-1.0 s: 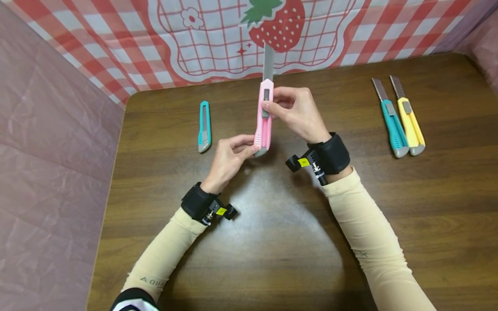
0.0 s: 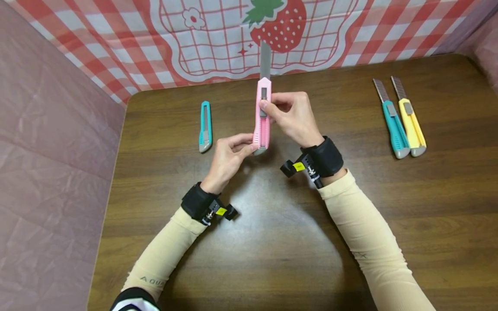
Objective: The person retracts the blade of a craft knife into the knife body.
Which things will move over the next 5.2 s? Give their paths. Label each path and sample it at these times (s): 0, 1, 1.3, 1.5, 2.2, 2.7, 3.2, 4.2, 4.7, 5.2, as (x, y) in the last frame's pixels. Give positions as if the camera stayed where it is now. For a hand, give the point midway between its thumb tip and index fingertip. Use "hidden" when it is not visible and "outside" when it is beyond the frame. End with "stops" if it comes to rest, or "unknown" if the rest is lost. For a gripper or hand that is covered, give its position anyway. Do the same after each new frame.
pink craft knife: (263, 116) (261, 114) (261, 114) (261, 114) (258, 111) stops
right hand: (264, 105) (263, 105) (263, 108) (263, 109) (260, 109) (259, 109) (260, 112) (259, 113) (258, 112) (259, 116)

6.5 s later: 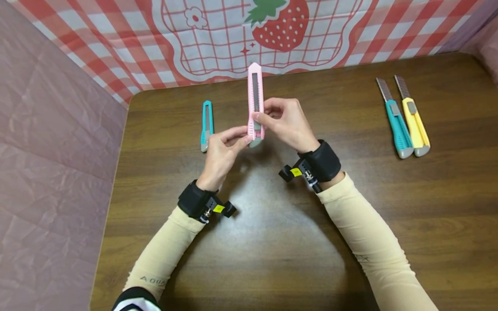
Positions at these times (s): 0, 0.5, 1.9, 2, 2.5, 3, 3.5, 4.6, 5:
pink craft knife: (256, 105) (254, 104) (252, 103) (251, 102) (251, 102) (252, 102) (252, 103) (253, 107) (246, 119)
right hand: (259, 115) (258, 118) (256, 119) (255, 118) (255, 118) (256, 116) (256, 119) (257, 120) (253, 130)

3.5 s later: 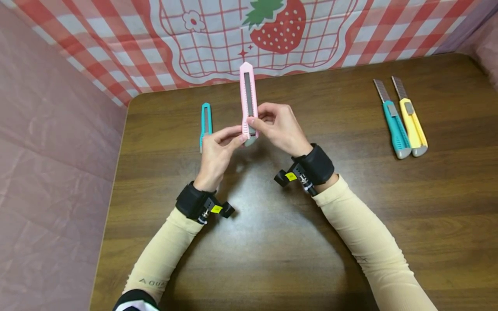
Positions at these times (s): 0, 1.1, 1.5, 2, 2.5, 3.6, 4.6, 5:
pink craft knife: (249, 105) (251, 109) (245, 120) (235, 124) (218, 121) (214, 125) (217, 123) (217, 123)
left hand: (250, 132) (252, 134) (247, 133) (236, 125) (211, 111) (208, 111) (213, 113) (219, 114)
right hand: (254, 121) (256, 122) (252, 131) (245, 134) (230, 129) (227, 130) (233, 132) (259, 129)

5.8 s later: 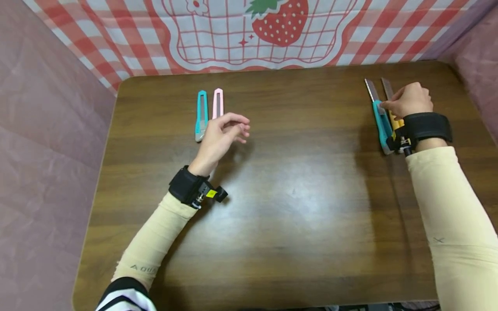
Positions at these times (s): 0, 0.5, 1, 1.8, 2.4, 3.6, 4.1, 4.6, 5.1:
large teal craft knife: (383, 126) (375, 125) (365, 118) (274, 108) (270, 112) (271, 114) (272, 117) (274, 118) (270, 114)
left hand: (252, 124) (250, 124) (253, 128) (262, 132) (268, 141) (267, 142) (268, 144) (268, 145) (266, 141)
right hand: (389, 105) (376, 111) (368, 100) (281, 88) (273, 91) (274, 94) stops

